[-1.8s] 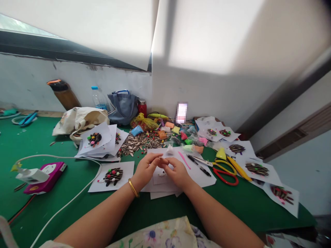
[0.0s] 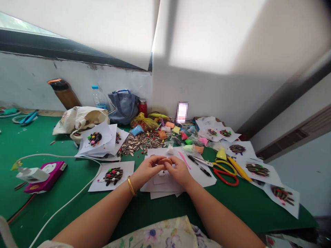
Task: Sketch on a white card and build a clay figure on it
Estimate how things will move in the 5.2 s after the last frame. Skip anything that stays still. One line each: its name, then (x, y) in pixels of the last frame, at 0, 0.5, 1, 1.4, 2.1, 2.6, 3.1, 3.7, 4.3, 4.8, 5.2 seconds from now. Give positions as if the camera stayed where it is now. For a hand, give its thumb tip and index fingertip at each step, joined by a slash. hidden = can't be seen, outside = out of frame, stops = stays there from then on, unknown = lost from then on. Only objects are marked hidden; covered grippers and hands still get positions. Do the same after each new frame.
brown clay piece: (164, 165) (163, 165) (164, 165) (164, 162) (162, 167) (162, 169) (162, 162) (164, 159) (165, 157) (162, 160) (163, 165)
right hand: (165, 163)/(165, 167) (163, 166)/(164, 169) (164, 166)/(164, 166) (163, 164)/(162, 164) (164, 164)/(163, 166) (163, 167)/(162, 169) (165, 162)/(163, 161) (168, 158)/(166, 158) (167, 159)/(166, 157) (163, 163)/(164, 160) (163, 163)/(162, 164)

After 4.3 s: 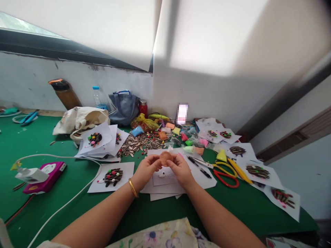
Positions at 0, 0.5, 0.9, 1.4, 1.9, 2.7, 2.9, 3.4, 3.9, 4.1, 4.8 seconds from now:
brown clay piece: (165, 158) (163, 161) (163, 166) (161, 168) (162, 166) (161, 169) (161, 166) (162, 162) (162, 164) (162, 164) (162, 161)
right hand: (167, 161)/(167, 158) (164, 164)/(164, 161) (163, 164)/(162, 165) (163, 166)/(162, 167) (164, 164)/(162, 165) (162, 168)/(161, 169) (163, 165)/(162, 167) stops

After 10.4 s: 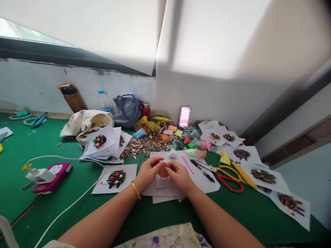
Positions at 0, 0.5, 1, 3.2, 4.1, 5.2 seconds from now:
scissors with red and yellow handles: (221, 174) (221, 174) (221, 174) (188, 192) (220, 187) (222, 186)
left hand: (163, 162)/(164, 159) (167, 166)/(165, 162) (166, 165)/(164, 164) (164, 164)/(163, 166) (168, 168)/(163, 164) (170, 169)/(166, 169)
right hand: (165, 168)/(165, 168) (168, 164)/(167, 162) (183, 166)/(181, 156) (183, 198)/(181, 185) (219, 191)/(217, 180) (170, 169)/(169, 168)

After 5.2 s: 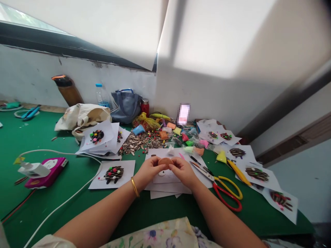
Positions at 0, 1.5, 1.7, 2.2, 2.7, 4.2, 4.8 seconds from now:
brown clay piece: (165, 163) (167, 167) (166, 167) (168, 164) (169, 164) (172, 167) (168, 164)
left hand: (168, 165)/(165, 166) (165, 163)/(167, 160) (166, 164)/(167, 162) (167, 165)/(164, 159) (168, 167)/(166, 160) (168, 170)/(170, 161) (170, 165)/(166, 164)
right hand: (168, 165)/(167, 165) (169, 164)/(167, 168) (169, 164)/(166, 162) (169, 165)/(169, 162) (173, 163)/(171, 157) stops

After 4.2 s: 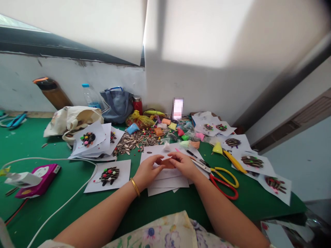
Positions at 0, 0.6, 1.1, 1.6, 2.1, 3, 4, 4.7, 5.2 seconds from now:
left hand: (164, 167)/(165, 158) (164, 162)/(161, 161) (165, 163)/(162, 161) (165, 165)/(161, 163) (164, 164)/(161, 162) (164, 162)/(162, 152) (158, 167)/(163, 165) stops
right hand: (170, 160)/(167, 156) (167, 163)/(165, 154) (167, 166)/(164, 166) (167, 166)/(166, 166) (166, 166)/(166, 168) (168, 160)/(170, 163) (170, 164)/(169, 163) stops

